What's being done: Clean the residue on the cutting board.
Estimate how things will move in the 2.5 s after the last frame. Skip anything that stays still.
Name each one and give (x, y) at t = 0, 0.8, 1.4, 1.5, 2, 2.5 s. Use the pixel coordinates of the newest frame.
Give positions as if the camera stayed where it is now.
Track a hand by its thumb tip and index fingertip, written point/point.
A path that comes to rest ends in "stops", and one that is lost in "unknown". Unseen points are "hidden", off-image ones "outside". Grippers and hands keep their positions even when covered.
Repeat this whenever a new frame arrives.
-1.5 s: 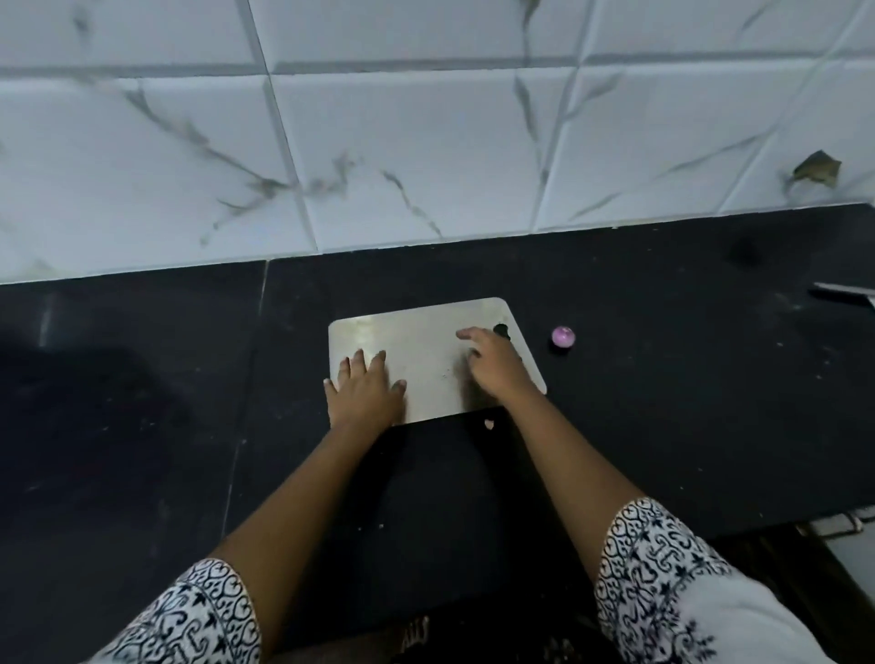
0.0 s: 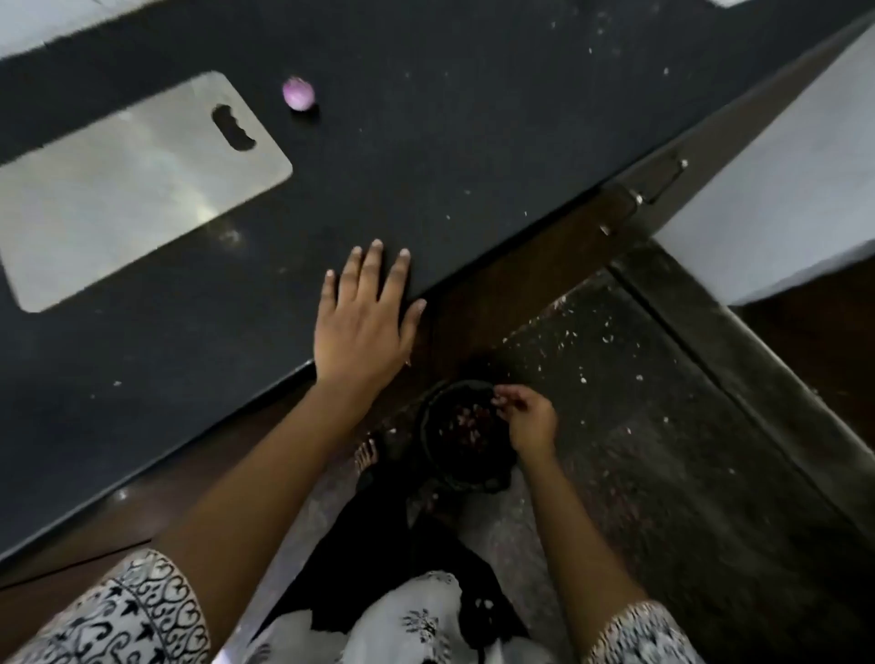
small peeled red onion: (298, 93) (298, 93) (298, 93) (298, 93) (278, 97) (115, 198)
left hand: (416, 299)/(395, 255) (310, 242)/(308, 216) (76, 203)/(29, 175) (76, 212)/(29, 182) (80, 221)/(33, 189) (69, 218)/(36, 191)
right hand: (507, 406)/(493, 397) (326, 244)/(314, 242) (141, 182)/(147, 135) (150, 191)/(150, 151) (272, 98)/(263, 73) (96, 223)/(110, 183)

